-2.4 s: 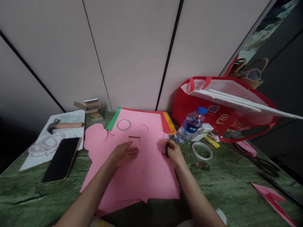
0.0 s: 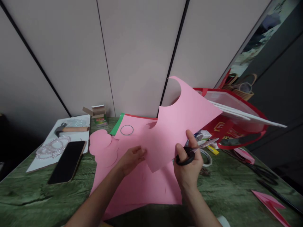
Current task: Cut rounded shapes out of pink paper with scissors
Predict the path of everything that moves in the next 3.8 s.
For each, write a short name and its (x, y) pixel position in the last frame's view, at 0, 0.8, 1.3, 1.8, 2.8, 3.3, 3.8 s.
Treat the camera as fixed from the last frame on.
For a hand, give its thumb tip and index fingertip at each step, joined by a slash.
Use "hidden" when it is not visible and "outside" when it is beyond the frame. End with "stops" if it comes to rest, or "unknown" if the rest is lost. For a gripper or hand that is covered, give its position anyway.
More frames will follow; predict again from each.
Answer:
black-handled scissors: (193, 151) (147, 155) (164, 181) outside (153, 148) (154, 143) (140, 161)
pink paper sheet with curved cutouts: (180, 123) (129, 127) (123, 135) (121, 137) (123, 135) (134, 136) hidden
left hand: (145, 149)/(146, 149) (123, 138)/(124, 133) (120, 136)/(121, 133) (120, 134)/(121, 129) (120, 132)/(124, 128) (138, 141)/(139, 147) unknown
right hand: (178, 144)/(188, 133) (139, 158)/(141, 151) (160, 190)/(160, 184) outside/(224, 216) (143, 147)/(148, 143) (148, 142)/(149, 140) (131, 165)/(134, 157)

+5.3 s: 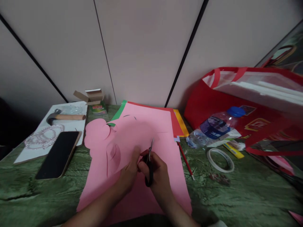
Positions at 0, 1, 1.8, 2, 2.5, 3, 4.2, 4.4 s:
right hand: (139, 161)/(141, 159) (139, 161)/(141, 162) (139, 162)/(144, 159) (140, 162)/(146, 157) (142, 160)/(146, 163) (142, 161)/(146, 164) (142, 161)/(143, 163) (142, 161)/(143, 163)

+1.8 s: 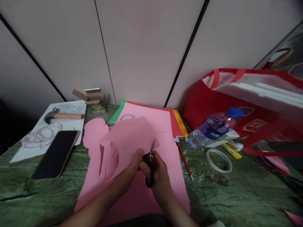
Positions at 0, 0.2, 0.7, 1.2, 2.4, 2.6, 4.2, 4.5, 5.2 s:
left hand: (140, 150)/(141, 159) (140, 150)/(141, 152) (143, 149)/(143, 161) unknown
right hand: (139, 162)/(144, 159) (139, 162)/(145, 157) (142, 160)/(145, 163) (141, 161)/(145, 164) (141, 161)/(143, 163) (141, 161)/(142, 163) (137, 164)/(143, 165) stops

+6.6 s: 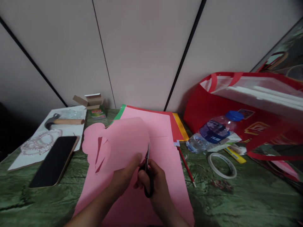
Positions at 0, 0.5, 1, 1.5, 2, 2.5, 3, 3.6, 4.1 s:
left hand: (140, 153)/(141, 170) (140, 153)/(140, 168) (137, 152)/(137, 160) (135, 152)/(134, 154) (138, 151)/(137, 159) (143, 156)/(141, 160) (143, 156)/(141, 158) (143, 157)/(141, 171) (143, 157)/(142, 172)

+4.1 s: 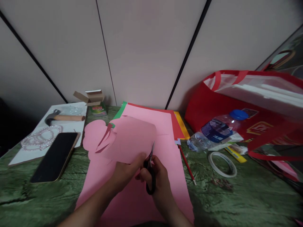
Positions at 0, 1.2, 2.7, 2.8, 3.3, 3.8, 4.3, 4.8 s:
left hand: (144, 154)/(143, 169) (143, 153)/(140, 161) (140, 149)/(136, 153) (142, 151)/(138, 153) (143, 153)/(138, 155) (142, 153)/(140, 153) (143, 153)/(141, 156) (141, 151)/(137, 156)

